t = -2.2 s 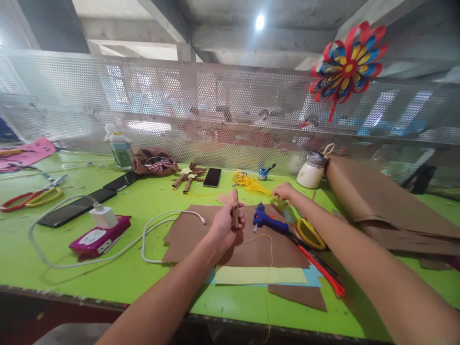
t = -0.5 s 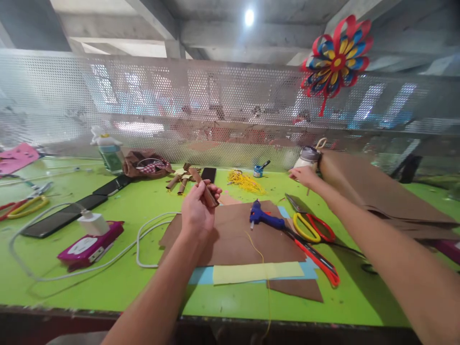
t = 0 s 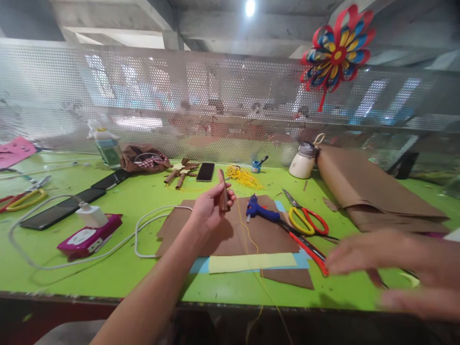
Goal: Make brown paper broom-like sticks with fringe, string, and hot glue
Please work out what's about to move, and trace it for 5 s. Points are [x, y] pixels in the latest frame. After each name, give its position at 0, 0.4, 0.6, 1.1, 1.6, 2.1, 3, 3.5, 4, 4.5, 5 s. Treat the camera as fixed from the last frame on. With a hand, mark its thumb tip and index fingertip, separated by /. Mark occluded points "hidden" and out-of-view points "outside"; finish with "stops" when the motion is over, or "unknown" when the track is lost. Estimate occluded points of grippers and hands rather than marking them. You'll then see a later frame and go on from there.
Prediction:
folded brown paper strip: [223, 191] [228, 193] [219, 189] [235, 197] [232, 197] [233, 199] [243, 216] [242, 212] [241, 209] [241, 206] [236, 211]
long yellow string: [259, 264] [258, 252] [257, 250] [259, 255] [254, 255] [244, 258] [257, 256] [257, 255] [244, 257] [247, 250] [241, 254]
left hand: [224, 186]/[229, 186] [230, 188]/[236, 189] [222, 185]/[226, 185] [238, 193]/[244, 195] [236, 192]/[241, 194] [235, 192]/[243, 193] [253, 210]/[251, 218] [248, 208]/[250, 212] unknown
right hand: [392, 301]/[360, 263] [246, 218]/[247, 214] [252, 230]/[256, 236] [253, 212]/[246, 199] [253, 206]/[250, 212] [236, 230]/[231, 236] [249, 205]/[245, 202] [245, 208]/[241, 199] [233, 205]/[226, 214] [240, 184]/[239, 192] [225, 196]/[213, 200]

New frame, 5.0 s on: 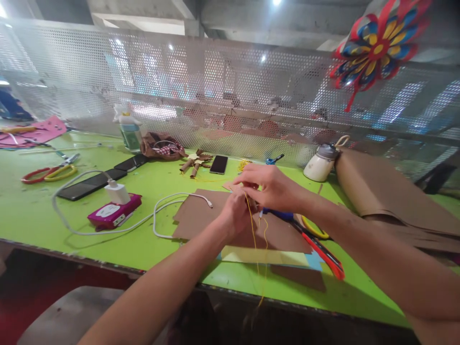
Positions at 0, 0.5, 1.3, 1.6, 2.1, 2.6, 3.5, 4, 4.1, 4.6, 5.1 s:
folded brown paper strip: [251, 203] [253, 199] [251, 197] [253, 197] [259, 199] [262, 201] [254, 193] [251, 192] [253, 192] [249, 191] [254, 193]
left hand: [253, 192]/[252, 194] [254, 195]/[256, 192] [254, 196]/[256, 193] [256, 194]/[259, 197] [260, 195]/[264, 203] [263, 200]/[269, 203] [259, 192]/[263, 193] [256, 191]/[260, 191] [256, 191]/[262, 190] [251, 189]/[256, 189] [257, 194]/[262, 192]
right hand: [245, 187]/[233, 189] [255, 179]/[246, 181] [254, 177]/[246, 178] [256, 177]/[248, 177] [259, 175]/[251, 176] [264, 180]/[257, 178] [262, 193]/[261, 198] [261, 206]/[257, 211] [260, 208]/[255, 211] [260, 208]/[256, 210] [254, 205]/[255, 207]

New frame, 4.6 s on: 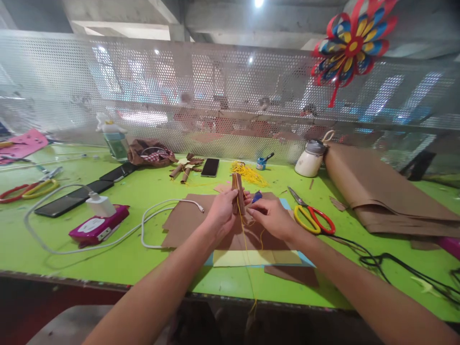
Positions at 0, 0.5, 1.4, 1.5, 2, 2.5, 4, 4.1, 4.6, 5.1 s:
folded brown paper strip: [238, 194] [243, 195] [244, 190] [245, 188] [247, 190] [235, 190] [244, 193] stops
blue hot glue gun: [257, 198] [257, 198] [257, 198] [257, 198] [257, 198] [257, 198] [278, 188] stops
left hand: [240, 192]/[245, 191] [246, 195]/[251, 193] [251, 195]/[255, 195] [251, 195]/[256, 195] [252, 197]/[257, 196] [239, 196]/[241, 195] [248, 203]/[252, 201] stops
right hand: [250, 210]/[246, 212] [244, 207]/[245, 209] [247, 207]/[246, 207] [247, 206]/[246, 206] [246, 208]/[244, 207] [270, 176]/[270, 179] [284, 201]/[276, 208] [284, 202]/[277, 210] [285, 201]/[279, 211] [286, 202]/[282, 212]

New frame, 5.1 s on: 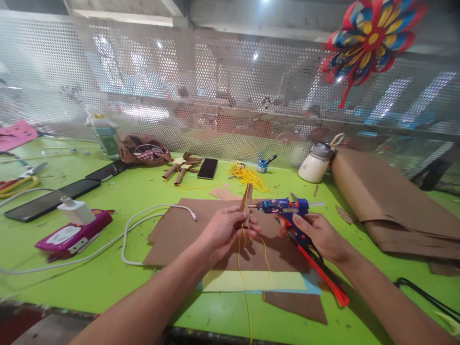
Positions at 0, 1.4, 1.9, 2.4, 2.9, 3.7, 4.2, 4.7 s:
blue hot glue gun: [287, 207] [295, 198] [298, 196] [299, 195] [295, 203] [291, 209] [293, 206] [299, 200]
right hand: [291, 217]/[285, 228] [296, 208]/[289, 217] [297, 205]/[290, 215] [299, 205]/[291, 214] [295, 210]/[289, 223] [293, 219]/[286, 230] [295, 215]/[290, 229] [298, 208]/[293, 222]

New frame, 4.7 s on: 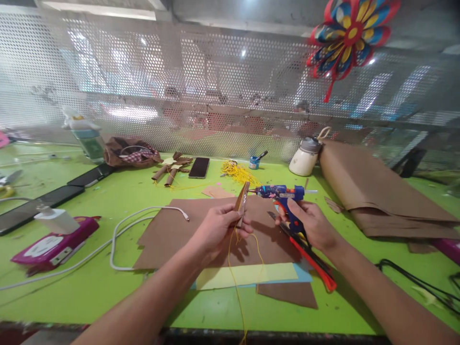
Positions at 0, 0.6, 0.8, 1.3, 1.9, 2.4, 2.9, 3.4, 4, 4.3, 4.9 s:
blue hot glue gun: [284, 194] [292, 187] [283, 198] [280, 199] [285, 191] [294, 185] [287, 189] [293, 187] stops
right hand: [287, 202]/[283, 216] [295, 197]/[289, 208] [288, 206]/[284, 220] [285, 208]/[278, 221] [289, 199]/[280, 208] [299, 193]/[288, 204] [291, 196]/[282, 207] [299, 194]/[288, 204] stops

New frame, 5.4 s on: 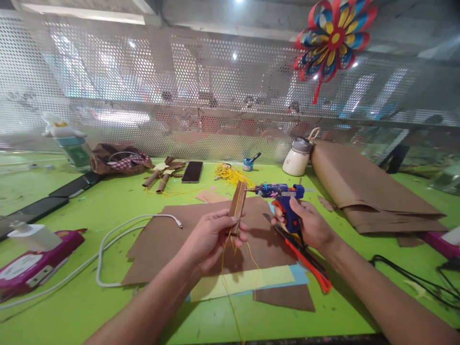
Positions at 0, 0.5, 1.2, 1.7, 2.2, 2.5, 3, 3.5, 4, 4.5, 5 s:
folded brown paper strip: [237, 205] [238, 205] [237, 205] [234, 204] [214, 193] [214, 195] [239, 204] [240, 207] [239, 216] [240, 218] [242, 219]
long yellow string: [222, 266] [226, 266] [227, 266] [228, 265] [222, 263] [221, 268] [223, 277] [223, 272] [227, 277] [227, 280] [230, 281]
blue hot glue gun: [284, 193] [284, 192] [284, 192] [280, 196] [272, 200] [239, 216] stops
left hand: [240, 221]/[245, 218] [240, 221]/[246, 217] [240, 220]/[246, 217] [237, 219]/[243, 215] [220, 205]/[224, 202] [221, 206]/[225, 202] [239, 219]/[241, 221] [240, 222]/[245, 222] [240, 208]/[247, 223] [248, 217]/[245, 227] [250, 220]/[244, 230]
right hand: [290, 198]/[279, 209] [290, 198]/[279, 209] [290, 198]/[281, 211] [285, 201]/[276, 211] [264, 204]/[266, 203] [246, 220]/[246, 213] [228, 199]/[234, 201] [239, 201]/[239, 206] [239, 205]/[241, 211] [241, 204]/[244, 212] [248, 196]/[250, 209]

